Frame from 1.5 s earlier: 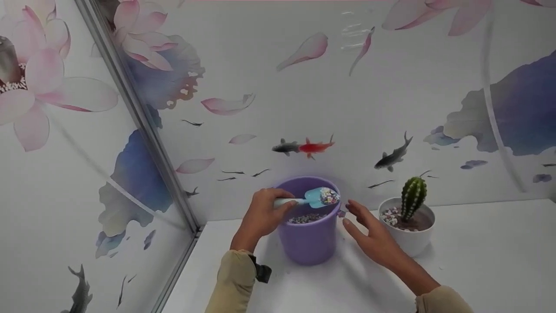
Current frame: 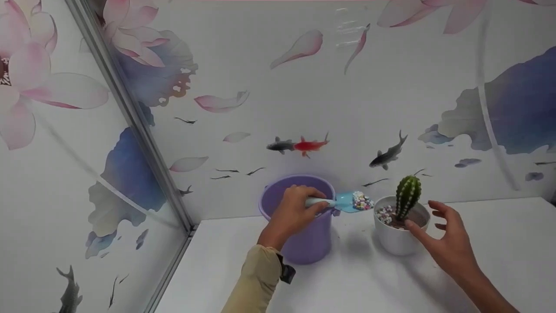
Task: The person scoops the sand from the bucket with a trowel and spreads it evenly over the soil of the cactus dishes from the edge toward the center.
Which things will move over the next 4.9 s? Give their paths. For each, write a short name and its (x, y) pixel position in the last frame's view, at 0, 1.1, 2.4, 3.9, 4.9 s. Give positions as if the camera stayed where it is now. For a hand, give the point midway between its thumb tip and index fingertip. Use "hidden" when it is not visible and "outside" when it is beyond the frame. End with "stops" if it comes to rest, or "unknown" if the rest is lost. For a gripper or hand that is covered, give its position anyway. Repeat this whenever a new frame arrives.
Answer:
light blue plastic trowel: (341, 203) (354, 203) (363, 207) stops
left hand: (331, 204) (347, 202) (357, 206) stops
right hand: (420, 211) (415, 215) (415, 215) (411, 220) (412, 222)

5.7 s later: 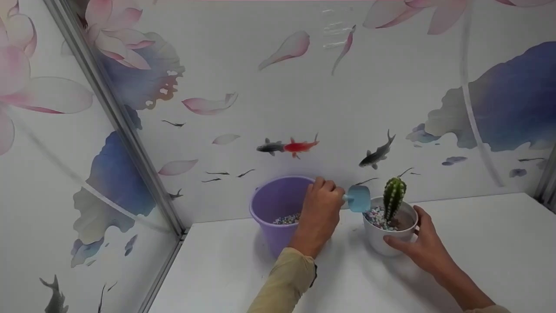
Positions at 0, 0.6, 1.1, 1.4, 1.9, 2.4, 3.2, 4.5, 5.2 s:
light blue plastic trowel: (351, 198) (351, 195) (355, 196) (347, 193) (333, 187) (311, 189) (293, 196) (284, 207) (285, 212)
left hand: (346, 198) (345, 196) (346, 196) (339, 194) (324, 191) (303, 194) (283, 200) (275, 209) (278, 211)

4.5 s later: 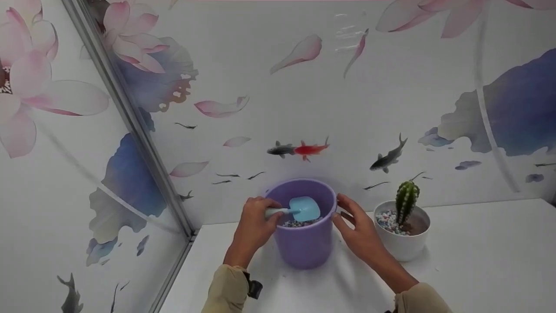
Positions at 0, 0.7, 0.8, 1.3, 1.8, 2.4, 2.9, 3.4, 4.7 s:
light blue plastic trowel: (295, 210) (295, 215) (294, 215) (289, 222) hidden hidden hidden hidden hidden

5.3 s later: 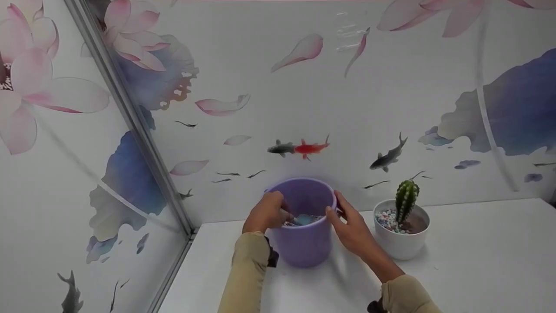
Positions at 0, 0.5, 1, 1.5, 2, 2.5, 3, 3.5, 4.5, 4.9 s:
light blue plastic trowel: (300, 219) (303, 215) (303, 214) (304, 213) (300, 206) (297, 204) (296, 202) (298, 203) (311, 204) (324, 206)
left hand: (296, 218) (298, 214) (298, 212) (297, 210) (292, 206) (288, 204) (287, 204) (288, 204) (301, 206) (312, 208)
right hand: (334, 198) (334, 199) (334, 199) (334, 198) (334, 198) (335, 199) (335, 199) (336, 203) (389, 228) (421, 219)

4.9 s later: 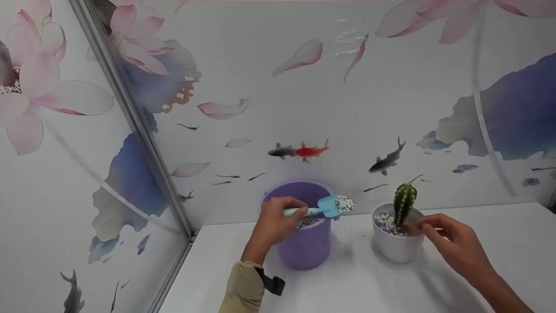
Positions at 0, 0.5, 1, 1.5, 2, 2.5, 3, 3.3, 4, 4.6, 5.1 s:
light blue plastic trowel: (323, 208) (338, 211) (351, 214) (358, 219) (364, 223) (367, 224) (369, 225) (367, 223) (361, 221) stops
left hand: (311, 210) (325, 212) (337, 214) (348, 218) (356, 220) (362, 222) (364, 222) (362, 221) (358, 219) stops
right hand: (419, 222) (418, 214) (413, 224) (412, 226) (411, 226) (408, 227) stops

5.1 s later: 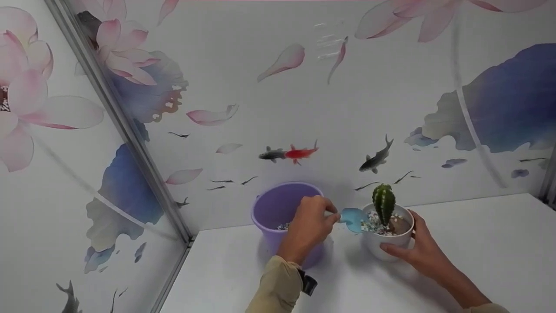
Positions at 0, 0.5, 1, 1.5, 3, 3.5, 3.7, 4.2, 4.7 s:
light blue plastic trowel: (347, 218) (350, 220) (354, 218) (359, 217) (315, 198) (299, 201) (296, 203) (289, 206) (286, 209)
left hand: (343, 216) (346, 217) (349, 216) (354, 218) (308, 201) (291, 203) (287, 206) (281, 210) (278, 211)
right hand: (396, 225) (397, 228) (394, 227) (393, 227) (395, 227) (397, 227) (396, 228) (403, 211) (373, 225)

